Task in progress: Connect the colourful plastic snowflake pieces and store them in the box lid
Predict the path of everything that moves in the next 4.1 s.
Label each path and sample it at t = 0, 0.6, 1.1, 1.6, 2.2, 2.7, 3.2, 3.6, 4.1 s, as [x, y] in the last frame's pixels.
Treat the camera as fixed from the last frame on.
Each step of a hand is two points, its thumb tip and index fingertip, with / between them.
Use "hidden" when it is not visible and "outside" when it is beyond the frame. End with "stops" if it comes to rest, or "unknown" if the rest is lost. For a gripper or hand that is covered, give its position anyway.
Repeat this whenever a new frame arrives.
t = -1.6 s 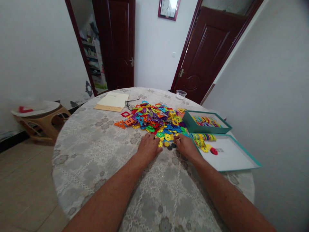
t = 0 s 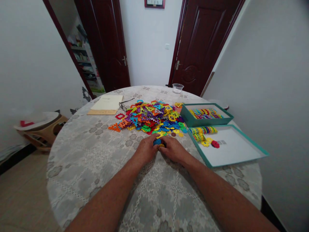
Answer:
left hand: [157, 146]/[162, 135] [157, 145]/[162, 138] [157, 144]/[162, 137] [159, 139]/[158, 134] [161, 143]/[163, 138] [157, 140]/[159, 135] [158, 145]/[160, 134] [159, 142]/[161, 135] [157, 135]/[157, 134]
right hand: [161, 147]/[159, 145] [163, 149]/[164, 149] [162, 145]/[163, 147] [162, 136]/[164, 137] [162, 137]/[163, 138] [162, 140]/[161, 138] [160, 143]/[158, 141] [160, 142]/[156, 138] [155, 144]/[153, 137]

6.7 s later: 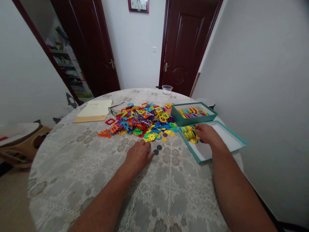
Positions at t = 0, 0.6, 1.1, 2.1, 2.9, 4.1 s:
small stack of dark snowflake pieces: [156, 151] [156, 151] [154, 152] [151, 147] [187, 123] [200, 132]
left hand: [152, 154]/[149, 151] [145, 155]/[148, 152] [145, 154]/[147, 151] [150, 148]/[150, 149] [152, 143]/[150, 145] [152, 145]/[151, 148]
right hand: [197, 131]/[195, 131] [162, 150]/[159, 149] [158, 154]/[154, 149] [153, 148]/[150, 147] [184, 125]/[181, 123] [204, 127]/[200, 125]

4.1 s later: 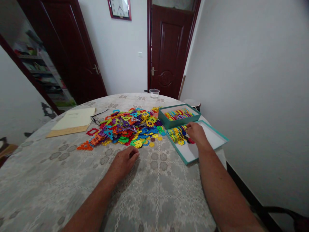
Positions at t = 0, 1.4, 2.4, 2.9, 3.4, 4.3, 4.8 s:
small stack of dark snowflake pieces: [187, 133] [186, 140] stops
bunch of yellow snowflake pieces: [138, 143] [139, 147] [140, 149] [138, 151] [137, 152] stops
left hand: [138, 154]/[138, 156] [136, 154]/[136, 147] [137, 154]/[138, 146] [136, 155]/[137, 147] [137, 155]/[137, 150] [136, 156]/[136, 152] [136, 157]/[136, 154]
right hand: [190, 128]/[186, 127] [143, 151]/[143, 142] [142, 153]/[142, 144] [141, 155]/[138, 147] [140, 155]/[138, 148] [140, 157]/[137, 149] [140, 158]/[135, 151]

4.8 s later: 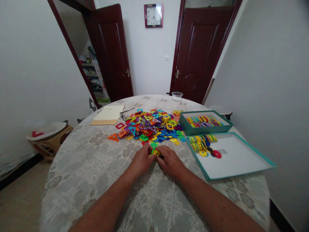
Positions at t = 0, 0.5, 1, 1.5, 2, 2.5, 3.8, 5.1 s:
bunch of yellow snowflake pieces: [155, 153] [156, 152] [159, 151] [162, 147] [160, 151] [207, 137] [207, 141] hidden
bunch of green, blue and yellow snowflake pieces: hidden hidden [152, 161] [152, 161] [152, 161] [154, 155] stops
left hand: [154, 156]/[154, 153] [157, 154]/[157, 152] [151, 156]/[155, 151] [148, 146]/[150, 148] [157, 151]/[160, 150] [152, 165]/[157, 156] [154, 160]/[154, 159] [155, 159]/[157, 152]
right hand: [158, 157]/[153, 150] [160, 153]/[156, 149] [164, 151]/[163, 149] [165, 148]/[165, 148] [161, 151]/[158, 150] [209, 137]/[208, 134] [162, 156]/[164, 156] [163, 160]/[162, 160]

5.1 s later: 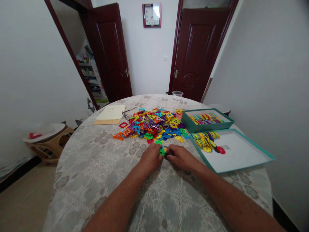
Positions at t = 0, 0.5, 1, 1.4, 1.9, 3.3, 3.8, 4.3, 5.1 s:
bunch of green, blue and yellow snowflake pieces: [163, 151] [163, 150] [163, 151] [164, 151] [164, 142] [163, 151] [173, 144] [218, 138] [213, 139]
left hand: [161, 156]/[162, 149] [160, 156]/[161, 147] [161, 156]/[161, 150] [160, 156]/[160, 151] [160, 142]/[160, 139] [161, 154]/[165, 147] [163, 151]/[164, 140] [165, 152]/[167, 149] [162, 149]/[164, 147]
right hand: [169, 157]/[168, 157] [166, 152]/[166, 149] [166, 152]/[167, 150] [167, 153]/[164, 151] [171, 144]/[168, 140] [168, 154]/[160, 145] [176, 146]/[170, 142] [222, 140]/[220, 137] [217, 129]/[212, 127]

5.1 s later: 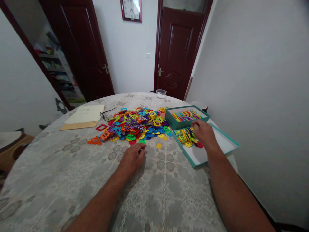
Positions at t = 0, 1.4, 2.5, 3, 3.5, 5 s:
large handful of blue and yellow snowflake pieces: [153, 133] [147, 137] [151, 159] [149, 156] [151, 152] [150, 151]
left hand: [144, 150]/[147, 148] [139, 153]/[140, 146] [139, 151]/[141, 148] [141, 161]/[146, 150] [141, 154]/[146, 145] [145, 152]/[148, 143]
right hand: [195, 125]/[191, 124] [147, 136]/[150, 128] [158, 148]/[153, 146] [158, 164]/[152, 153] [159, 147]/[157, 145] [159, 146]/[157, 141]

